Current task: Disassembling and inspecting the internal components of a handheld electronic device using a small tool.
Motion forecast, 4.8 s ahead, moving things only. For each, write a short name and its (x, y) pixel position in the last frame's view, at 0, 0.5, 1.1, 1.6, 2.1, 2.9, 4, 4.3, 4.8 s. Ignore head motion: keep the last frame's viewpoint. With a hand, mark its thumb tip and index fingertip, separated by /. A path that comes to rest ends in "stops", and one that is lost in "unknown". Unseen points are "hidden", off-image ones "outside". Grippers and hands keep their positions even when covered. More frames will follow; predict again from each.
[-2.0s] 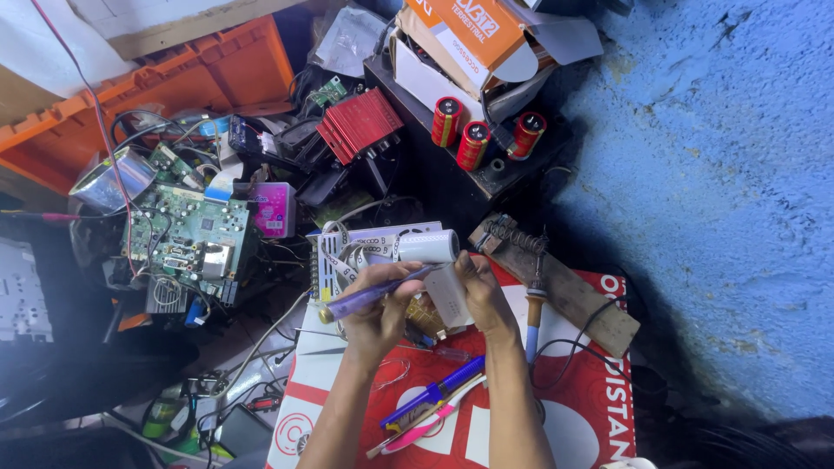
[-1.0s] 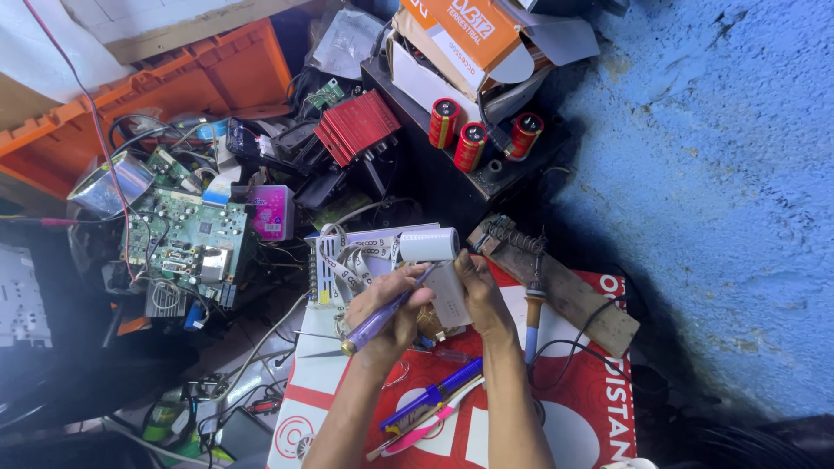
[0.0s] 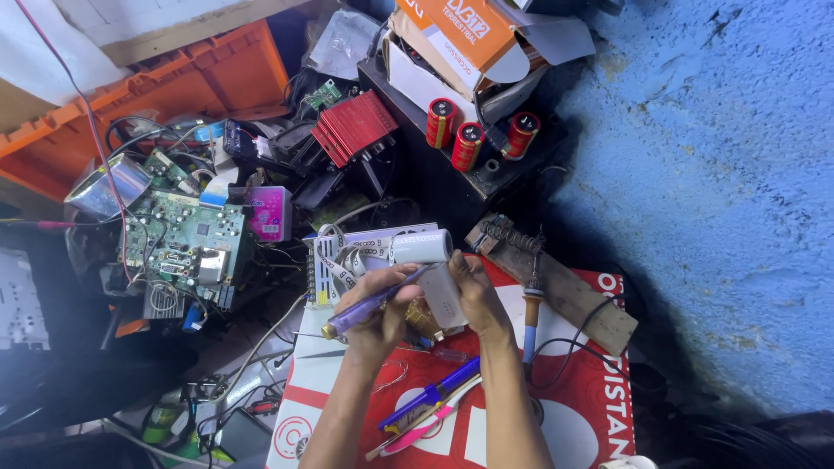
white handheld fan: (434, 271) (431, 274) (437, 267) (429, 267) (425, 266) (431, 266) (439, 272) (441, 275) (455, 276)
purple screwdriver: (371, 304) (361, 298) (386, 315) (356, 290) (350, 275) (367, 297) (395, 332) (404, 349) (387, 344)
left hand: (417, 289)/(403, 281) (405, 283)/(394, 279) (431, 294)/(413, 288) (397, 276)/(388, 269) (387, 267)/(379, 262) (412, 282)/(399, 275) (439, 309)/(423, 302) (447, 323)/(431, 313) (434, 335)/(424, 317)
right hand: (440, 244)/(427, 283) (430, 249)/(425, 301) (446, 245)/(440, 290) (446, 246)/(412, 267) (453, 252)/(417, 246) (439, 250)/(414, 265) (441, 260)/(432, 275) (446, 263)/(426, 284) (482, 269)/(437, 257)

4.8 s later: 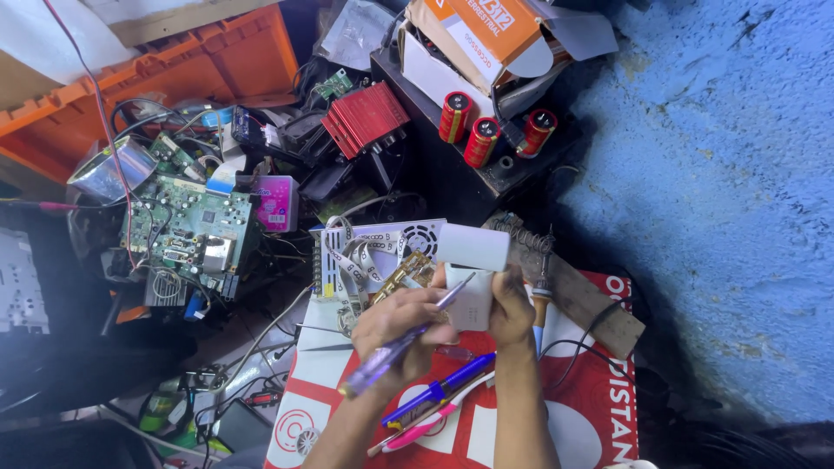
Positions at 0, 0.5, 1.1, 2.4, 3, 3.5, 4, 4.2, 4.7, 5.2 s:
white handheld fan: (470, 275) (504, 293) (527, 264) (473, 256) (492, 264) (487, 266) (490, 279) (490, 275) (493, 276) (505, 290)
purple screwdriver: (401, 343) (344, 308) (370, 283) (401, 233) (416, 246) (403, 249) (404, 252) (401, 251) (411, 249) (425, 255)
left hand: (450, 336)/(439, 316) (379, 288)/(365, 276) (402, 266)/(387, 257) (443, 248)/(446, 203) (461, 245)/(457, 219) (447, 246)/(439, 228) (450, 265)/(442, 234) (450, 263)/(449, 220) (452, 254)/(468, 218) (450, 273)/(474, 232)
right hand: (499, 270)/(452, 255) (545, 297)/(459, 271) (571, 284)/(492, 232) (543, 257)/(475, 232) (524, 264)/(487, 230) (532, 264)/(488, 227) (538, 279)/(484, 245) (536, 273)/(473, 243) (531, 281)/(475, 244) (552, 300)/(500, 256)

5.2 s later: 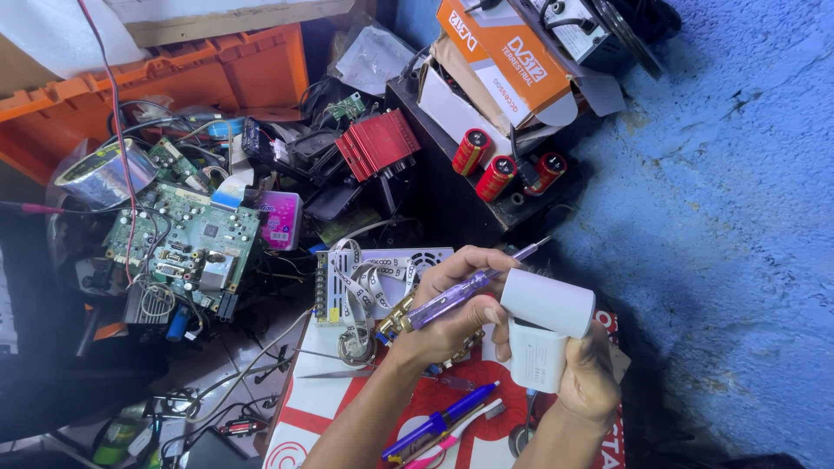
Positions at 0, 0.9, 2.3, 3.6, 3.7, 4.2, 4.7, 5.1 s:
white handheld fan: (541, 327) (547, 340) (548, 334) (551, 337) (547, 329) (523, 309) (540, 323) (544, 318)
purple screwdriver: (467, 289) (472, 298) (468, 299) (470, 303) (467, 300) (443, 284) (460, 291) (462, 290)
left hand: (497, 309)/(512, 269) (511, 322)/(522, 279) (515, 319)/(514, 280) (516, 316)/(528, 276) (515, 312)/(527, 271) (489, 284)/(506, 249) (504, 299)/(519, 257) (507, 287)/(523, 255)
right hand: (585, 338)/(527, 292) (589, 359)/(535, 305) (597, 339)/(530, 292) (600, 339)/(528, 294) (594, 327)/(519, 287) (566, 312)/(497, 278) (585, 338)/(533, 289) (593, 322)/(543, 287)

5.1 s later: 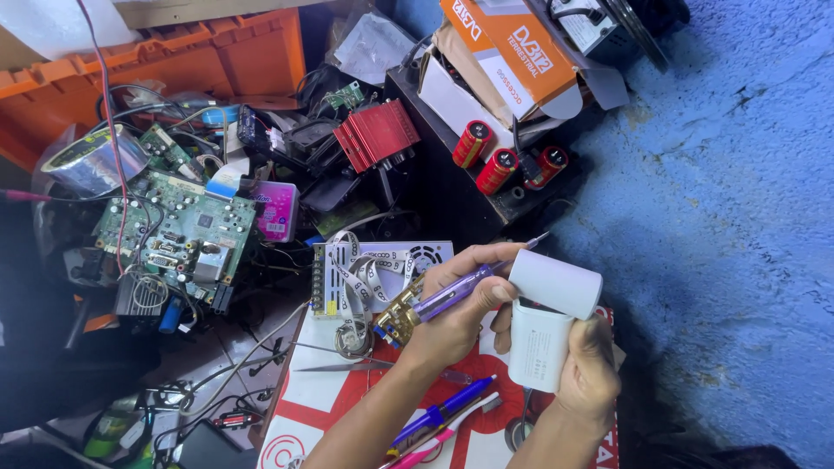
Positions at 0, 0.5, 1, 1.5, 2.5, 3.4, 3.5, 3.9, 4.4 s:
white handheld fan: (546, 314) (540, 302) (519, 282) (522, 283) (523, 292) (530, 290) stops
purple screwdriver: (464, 285) (460, 275) (451, 254) (454, 255) (447, 259) (455, 261) (452, 262) (455, 263) (459, 264)
left hand: (511, 283)/(527, 251) (510, 271)/(518, 245) (490, 248)/(497, 238) (493, 252)/(501, 237) (489, 254)/(496, 243) (500, 264)/(504, 243) (499, 264)/(501, 243) (500, 268)/(504, 246) (501, 264)/(510, 245)
right hand: (595, 319)/(545, 283) (584, 300)/(513, 277) (553, 279)/(504, 263) (561, 281)/(498, 271) (564, 289)/(524, 266) (570, 287)/(502, 262) (572, 289)/(512, 265) (571, 290)/(505, 263) (573, 294)/(511, 265)

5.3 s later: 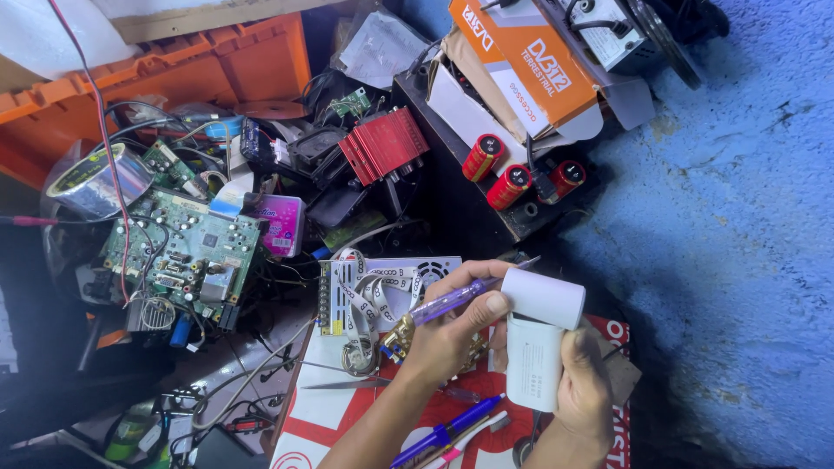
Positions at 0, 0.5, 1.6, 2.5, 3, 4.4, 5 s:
white handheld fan: (537, 332) (532, 327) (531, 336) (521, 328) (510, 332) (521, 338) (498, 319)
purple screwdriver: (463, 294) (454, 295) (458, 297) (436, 295) (429, 294) (441, 306) (421, 302)
left hand: (508, 300)/(518, 276) (501, 296)/(504, 276) (495, 302)/(514, 279) (492, 299)/(492, 275) (482, 310)/(487, 275) (491, 314)/(503, 284) (484, 298)/(465, 271)
right hand: (581, 331)/(528, 294) (578, 326)/(542, 295) (574, 346)/(504, 321) (561, 325)/(503, 295) (539, 309)/(501, 325) (564, 342)/(520, 297) (553, 316)/(505, 277)

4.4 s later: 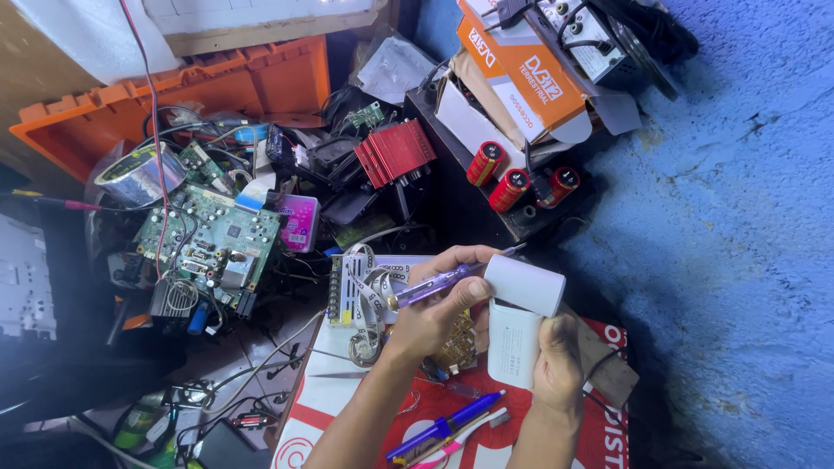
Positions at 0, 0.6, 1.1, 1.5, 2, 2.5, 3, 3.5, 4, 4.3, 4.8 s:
white handheld fan: (519, 314) (497, 299) (527, 307) (520, 308) (524, 313) (522, 314) (520, 314) (535, 328) (506, 310) (510, 313) (512, 316)
purple screwdriver: (446, 279) (428, 278) (462, 297) (459, 288) (458, 289) (458, 284) (456, 284) (472, 287) (445, 277) (448, 279) (453, 279)
left hand: (491, 284)/(502, 262) (485, 275)/(468, 252) (504, 293)/(500, 251) (500, 285)/(500, 254) (502, 290)/(506, 257) (498, 283)/(503, 254) (494, 284)/(507, 251) (507, 292)/(524, 262) (481, 280)/(494, 247) (483, 279)/(500, 251) (482, 284)/(505, 252)
right hand: (558, 320)/(518, 284) (548, 298)/(505, 265) (575, 294)/(495, 270) (568, 297)/(517, 269) (569, 307)/(530, 277) (555, 303)/(516, 279) (551, 314)/(520, 286) (569, 325)/(527, 316) (538, 311)/(505, 281) (539, 316)/(511, 288) (532, 325)/(502, 305)

